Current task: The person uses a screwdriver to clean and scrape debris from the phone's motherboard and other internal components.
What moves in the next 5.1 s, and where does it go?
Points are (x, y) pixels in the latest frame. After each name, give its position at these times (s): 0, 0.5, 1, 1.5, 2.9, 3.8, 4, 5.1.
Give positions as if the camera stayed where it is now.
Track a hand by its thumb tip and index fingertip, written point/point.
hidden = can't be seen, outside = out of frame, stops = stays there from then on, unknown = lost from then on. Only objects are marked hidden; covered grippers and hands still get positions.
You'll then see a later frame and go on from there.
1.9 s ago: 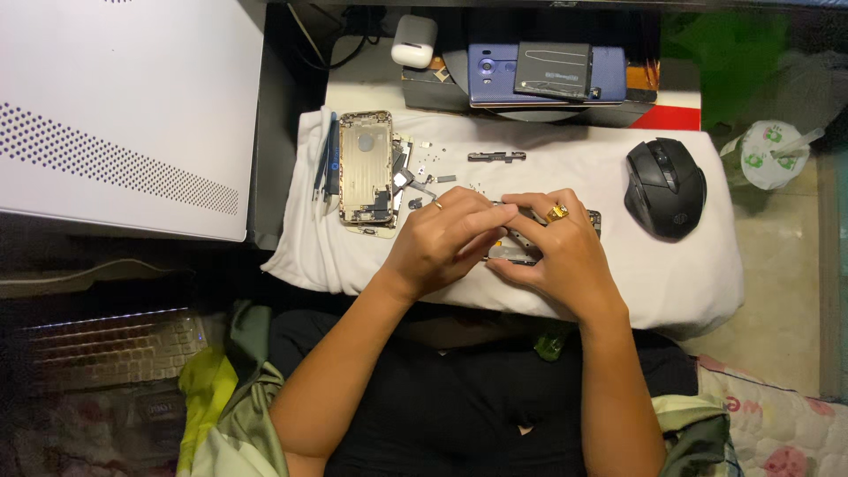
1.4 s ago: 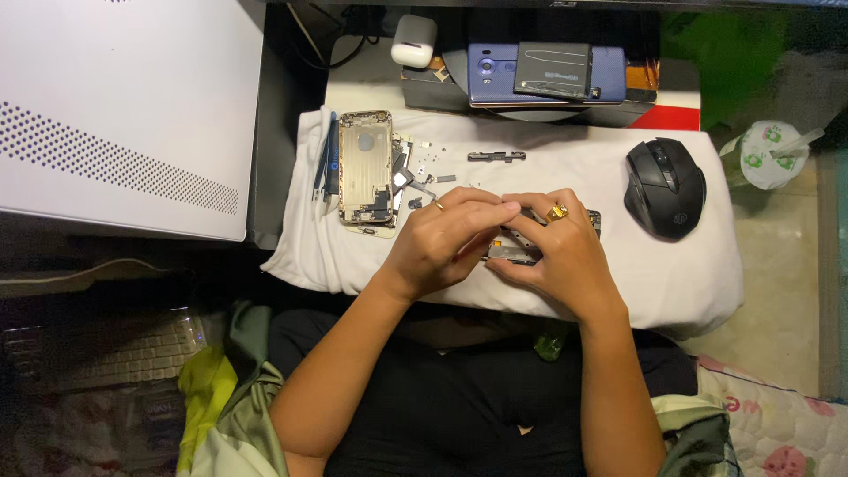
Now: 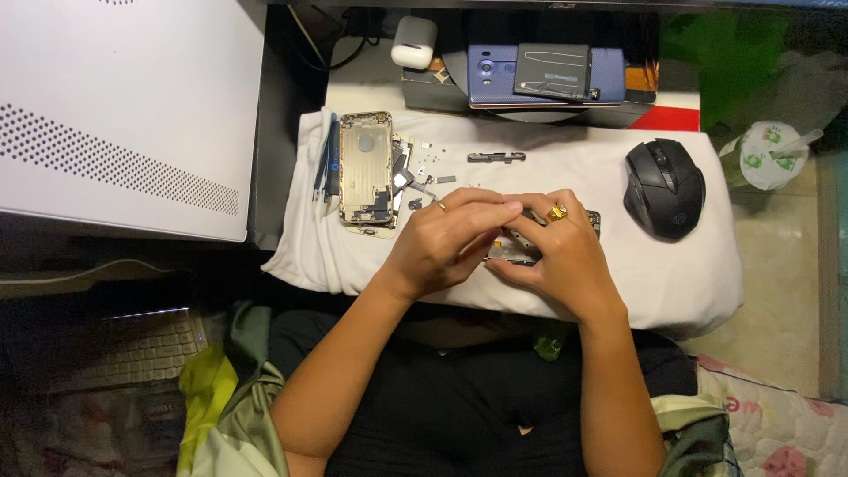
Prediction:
small gold precision screwdriver: hidden hidden (490, 219) (455, 176) (475, 197) hidden hidden hidden
left hand: (500, 224)/(521, 209) (496, 223)/(512, 207) (499, 225)/(515, 192) (471, 188)/(462, 160) (485, 215)/(474, 168) (500, 225)/(512, 195) stops

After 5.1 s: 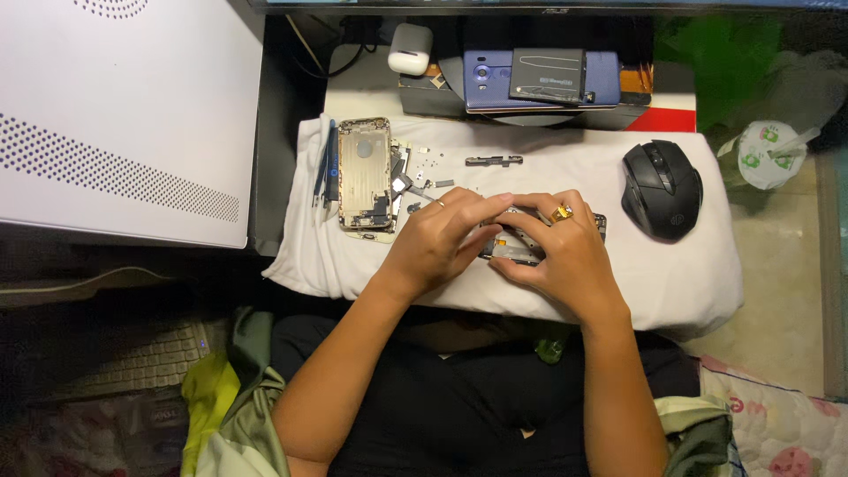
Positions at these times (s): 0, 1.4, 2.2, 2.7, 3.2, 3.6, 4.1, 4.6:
small gold precision screwdriver: hidden hidden hidden (470, 188) (451, 175) (436, 170) (475, 207) (490, 214)
left hand: (498, 227)/(507, 196) (499, 228)/(510, 192) (496, 227)/(513, 192) (480, 212)/(464, 157) (467, 177)/(460, 175) (464, 169)/(452, 171) (487, 227)/(483, 180) (491, 233)/(496, 190)

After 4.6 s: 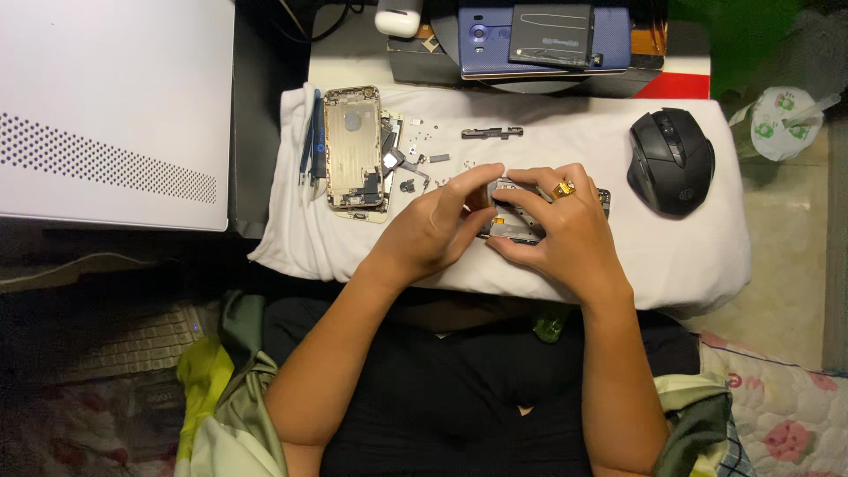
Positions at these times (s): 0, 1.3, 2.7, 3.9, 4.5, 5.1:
left hand: (489, 210)/(494, 163) (496, 212)/(513, 191) (499, 209)/(517, 196) (496, 209)/(515, 193) stops

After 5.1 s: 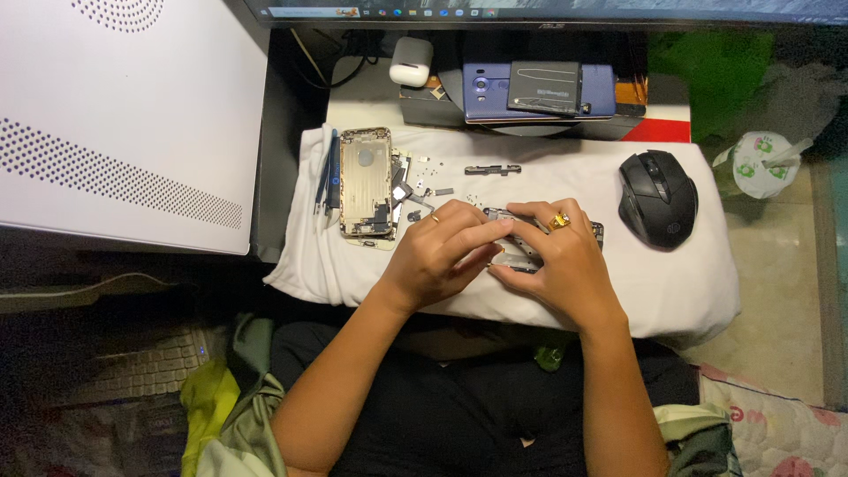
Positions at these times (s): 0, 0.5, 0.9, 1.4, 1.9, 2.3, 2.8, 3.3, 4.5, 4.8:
left hand: (496, 241)/(511, 224) (498, 239)/(519, 222) (492, 243)/(511, 218) (465, 190)/(457, 178) (460, 183)/(451, 184) (460, 197)/(451, 195) (466, 198)/(451, 194) (460, 193)/(451, 186) (469, 194)/(465, 186) (469, 193)/(465, 184)

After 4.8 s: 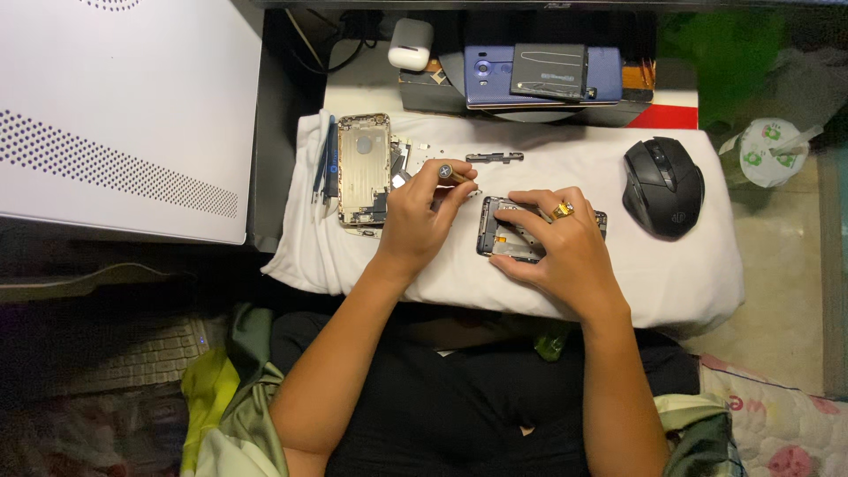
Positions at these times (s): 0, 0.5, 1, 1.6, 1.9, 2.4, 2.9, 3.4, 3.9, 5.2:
small gold precision screwdriver: (454, 176) (450, 179) (458, 183) (461, 182) (464, 182) (471, 185) (487, 181) hidden hidden hidden
left hand: (469, 180)/(465, 171) (465, 187)/(450, 157) (467, 193)/(448, 152) (470, 192)/(454, 151) (472, 194)/(459, 152) (477, 196)/(468, 154) (498, 194)/(502, 163) (502, 196)/(514, 170) (506, 201)/(522, 174) (502, 199)/(520, 167)
right hand: (495, 254)/(499, 216) (493, 255)/(499, 207) (491, 266)/(492, 235) stops

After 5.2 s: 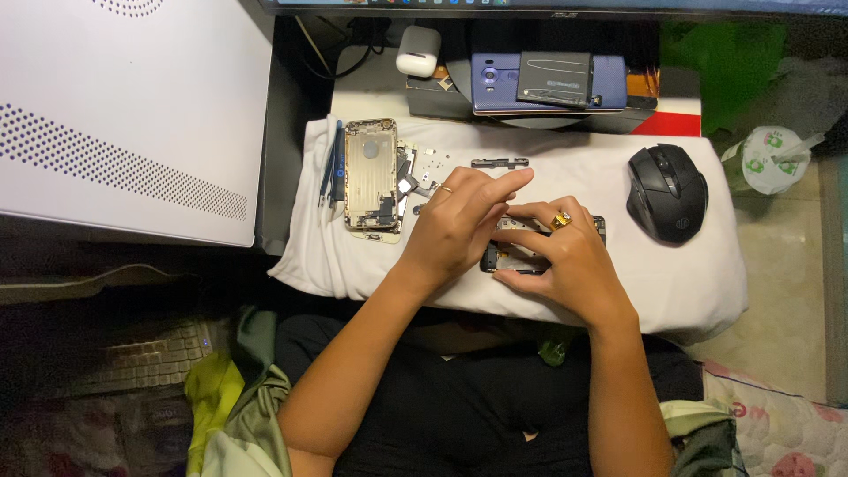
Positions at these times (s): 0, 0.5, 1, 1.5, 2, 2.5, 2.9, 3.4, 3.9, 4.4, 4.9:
small gold precision screwdriver: hidden hidden hidden hidden hidden (503, 193) (504, 194) (500, 194) (495, 187) (464, 169) (461, 175)
left hand: (508, 203)/(526, 173) (506, 206)/(527, 176) (507, 204)/(526, 173) (506, 204)/(524, 170) (506, 205)/(525, 172) (505, 205)/(521, 168) (503, 203)/(521, 167) (508, 208)/(521, 165) (499, 201)/(509, 159) (469, 182)/(458, 136) (469, 183)/(442, 135)
right hand: (496, 271)/(498, 239) (495, 272)/(498, 240) (495, 272)/(497, 240) (494, 271)/(498, 239) (492, 270)/(496, 239) (495, 270)/(499, 239) (492, 272)/(497, 239) (493, 272)/(497, 239) (494, 271)/(498, 238) (494, 270)/(496, 238) (490, 256)/(502, 222)

